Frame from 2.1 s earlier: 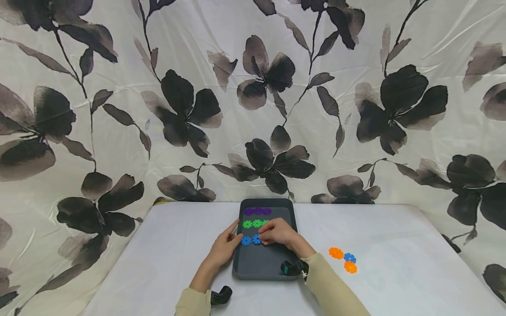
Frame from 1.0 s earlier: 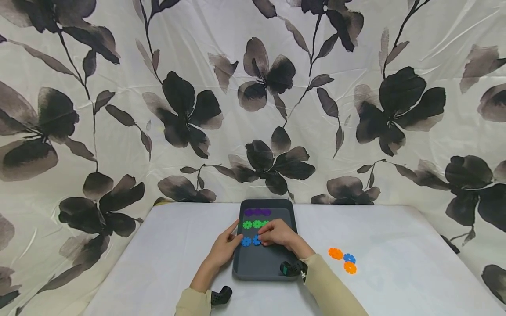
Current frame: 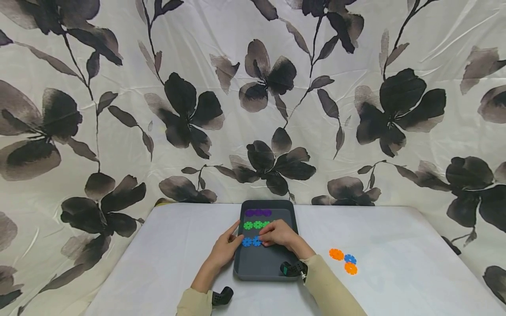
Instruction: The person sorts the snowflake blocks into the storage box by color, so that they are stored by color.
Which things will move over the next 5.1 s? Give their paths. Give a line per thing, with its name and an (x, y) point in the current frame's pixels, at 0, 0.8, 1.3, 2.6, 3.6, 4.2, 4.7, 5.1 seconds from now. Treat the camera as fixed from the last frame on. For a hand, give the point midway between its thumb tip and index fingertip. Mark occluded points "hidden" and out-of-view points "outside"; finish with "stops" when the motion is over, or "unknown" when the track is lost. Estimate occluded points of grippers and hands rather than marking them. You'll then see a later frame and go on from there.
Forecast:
blue snowflake block: (349, 259) (349, 259) (349, 259) (349, 259) (349, 259) (347, 259) (348, 259) (345, 248)
right hand: (252, 235) (252, 235) (256, 231) (335, 241) (342, 255) (337, 257) (337, 257) (336, 243)

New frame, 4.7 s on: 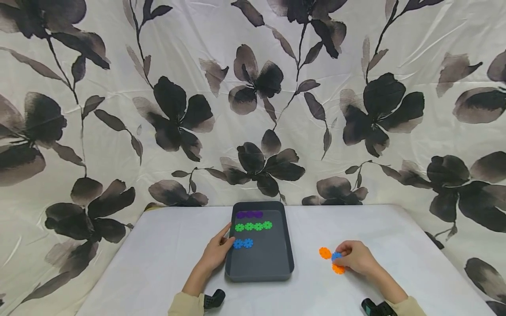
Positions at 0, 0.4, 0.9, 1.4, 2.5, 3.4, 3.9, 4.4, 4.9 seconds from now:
blue snowflake block: (337, 257) (334, 247) (313, 237) (292, 234) (261, 233) (257, 236) (258, 239) stops
right hand: (327, 256) (325, 242) (306, 232) (285, 228) (255, 227) (250, 230) (250, 234) stops

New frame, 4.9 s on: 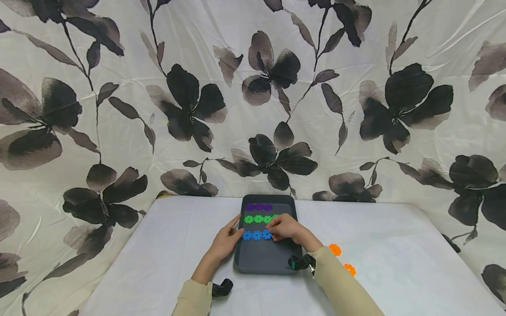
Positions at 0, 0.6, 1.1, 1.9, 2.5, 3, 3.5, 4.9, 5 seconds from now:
right hand: (260, 228) (260, 229) (261, 230) (260, 229) (265, 216) (297, 214) (320, 229) (326, 246) (325, 244)

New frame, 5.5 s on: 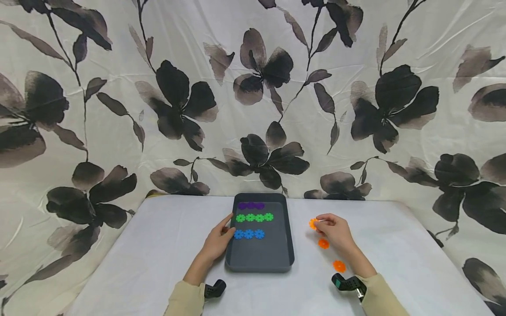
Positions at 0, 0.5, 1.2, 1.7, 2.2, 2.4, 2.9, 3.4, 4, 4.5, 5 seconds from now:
orange snowflake block: (315, 224) (286, 223) (260, 230) (250, 236) (244, 240) (243, 241) (238, 246) (236, 248) stops
right hand: (307, 220) (278, 218) (252, 225) (242, 231) (237, 233) (235, 235) (232, 240) (231, 242) (232, 242) (232, 242) (234, 238)

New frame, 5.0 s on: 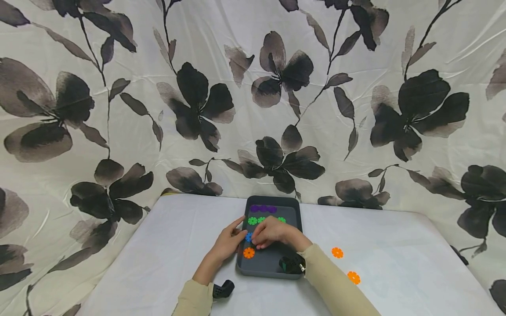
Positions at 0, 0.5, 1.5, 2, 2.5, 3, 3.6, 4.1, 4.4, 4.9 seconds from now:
orange snowflake block: (338, 253) (338, 253) (338, 253) (338, 253) (337, 252) (336, 253) (334, 252) (327, 250) (324, 247) (307, 239)
right hand: (246, 240) (258, 229) (304, 233) (324, 238) (328, 248) (328, 251) (325, 251) (317, 245) (313, 242) (298, 234)

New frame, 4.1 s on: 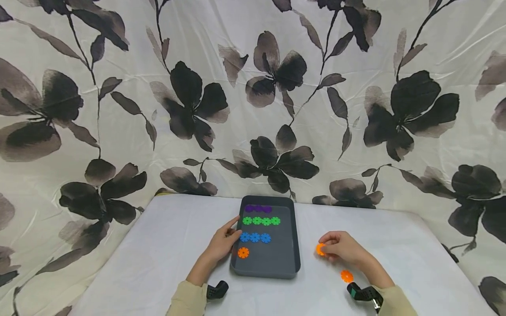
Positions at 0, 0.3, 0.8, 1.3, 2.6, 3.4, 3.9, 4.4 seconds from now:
orange snowflake block: (321, 249) (317, 246) (301, 238) (284, 238) (261, 241) (258, 244) (255, 247) (254, 248)
right hand: (311, 244) (307, 242) (292, 234) (276, 234) (252, 236) (250, 239) stops

